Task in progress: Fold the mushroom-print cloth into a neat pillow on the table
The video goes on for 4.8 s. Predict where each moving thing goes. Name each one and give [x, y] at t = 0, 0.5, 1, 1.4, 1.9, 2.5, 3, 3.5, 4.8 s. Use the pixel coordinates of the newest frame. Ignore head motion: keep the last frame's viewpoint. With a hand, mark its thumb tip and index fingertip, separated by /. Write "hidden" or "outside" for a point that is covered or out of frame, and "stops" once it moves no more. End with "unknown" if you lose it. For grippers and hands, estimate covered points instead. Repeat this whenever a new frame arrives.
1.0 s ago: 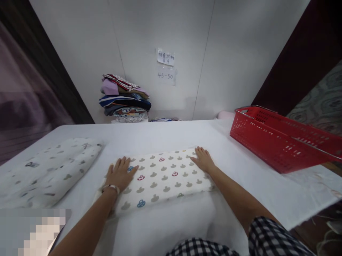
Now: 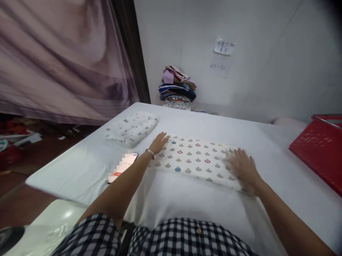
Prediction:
left hand: [167, 138]/[165, 134] [153, 155]/[151, 155] [162, 152]/[159, 147] [168, 155]/[162, 147] [177, 145]/[172, 138] [184, 138]/[185, 138] stops
right hand: [232, 161]/[234, 152] [237, 193]/[236, 176] [225, 183]/[223, 167] [210, 181]/[209, 167] [207, 152]/[208, 145] [199, 139]/[196, 139] [198, 140]/[196, 141] stops

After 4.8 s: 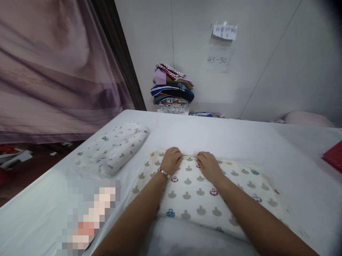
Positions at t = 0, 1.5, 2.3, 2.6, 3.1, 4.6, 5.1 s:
left hand: [182, 158]/[184, 158] [184, 158]/[184, 158] [184, 157]/[185, 157] [184, 157]/[186, 157] [185, 157]/[186, 157] [184, 152]/[185, 153] [172, 151]/[168, 153]
right hand: [199, 160]/[196, 161] [199, 159]/[196, 159] [199, 159]/[195, 159] [199, 160]/[195, 159] [199, 159]/[195, 158] [185, 168]/[182, 155] [184, 171]/[183, 156]

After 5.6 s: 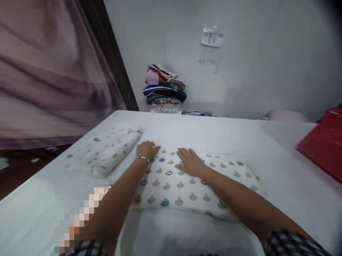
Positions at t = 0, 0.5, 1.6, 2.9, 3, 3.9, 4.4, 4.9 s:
left hand: [160, 146]/[155, 146] [177, 157]/[175, 147] [178, 156]/[175, 146] [177, 156]/[176, 146] [177, 156]/[176, 146] [179, 157]/[176, 147] [165, 173]/[161, 161] [147, 185]/[144, 174]
right hand: [177, 166]/[177, 152] [183, 166]/[183, 149] [239, 156]/[236, 157] [228, 165]/[229, 152] [223, 167]/[225, 153] [240, 172]/[244, 160] [249, 185]/[247, 170] [259, 196]/[253, 184]

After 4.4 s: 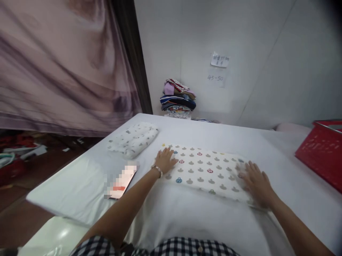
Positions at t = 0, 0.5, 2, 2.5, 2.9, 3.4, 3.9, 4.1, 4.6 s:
mushroom-print folded cloth: [200, 171] [201, 173] [209, 184] [208, 188] [207, 184] [201, 186] [197, 184] [195, 186] [193, 185]
left hand: [177, 160]/[174, 152] [164, 166]/[161, 159] [156, 184]/[156, 182] [163, 190]/[158, 178] [179, 197]/[174, 180] [177, 198]/[173, 180] [177, 199]/[173, 181] stops
right hand: [244, 176]/[244, 165] [252, 184]/[249, 177] unknown

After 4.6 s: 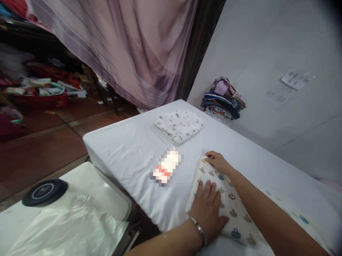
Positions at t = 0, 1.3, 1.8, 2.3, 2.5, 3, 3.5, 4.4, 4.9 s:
mushroom-print folded cloth: [257, 212] [265, 220] [268, 224] [244, 206] [241, 207] [240, 208] [236, 206] [240, 207] [240, 205]
left hand: [232, 219]/[221, 192] [222, 199]/[215, 184] [207, 171]/[199, 173] [202, 168]/[196, 170] [198, 170]/[192, 172] [204, 170]/[196, 159] [210, 175]/[201, 158] stops
right hand: [206, 159]/[204, 158] [213, 174]/[214, 163] [220, 199]/[217, 178] [268, 218]/[269, 204] [277, 219]/[275, 204] [292, 217]/[292, 206] [285, 215]/[285, 204] [326, 238]/[315, 241] [317, 220]/[312, 227]

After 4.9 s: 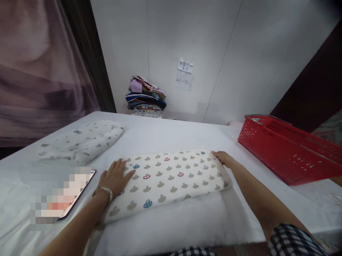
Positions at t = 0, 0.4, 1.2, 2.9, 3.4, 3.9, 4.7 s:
right hand: [211, 152]/[212, 157] [206, 151]/[209, 155] [206, 154]/[208, 152] [211, 151]/[212, 148] [204, 152]/[206, 145] [197, 155]/[199, 148] [181, 167]/[182, 157]

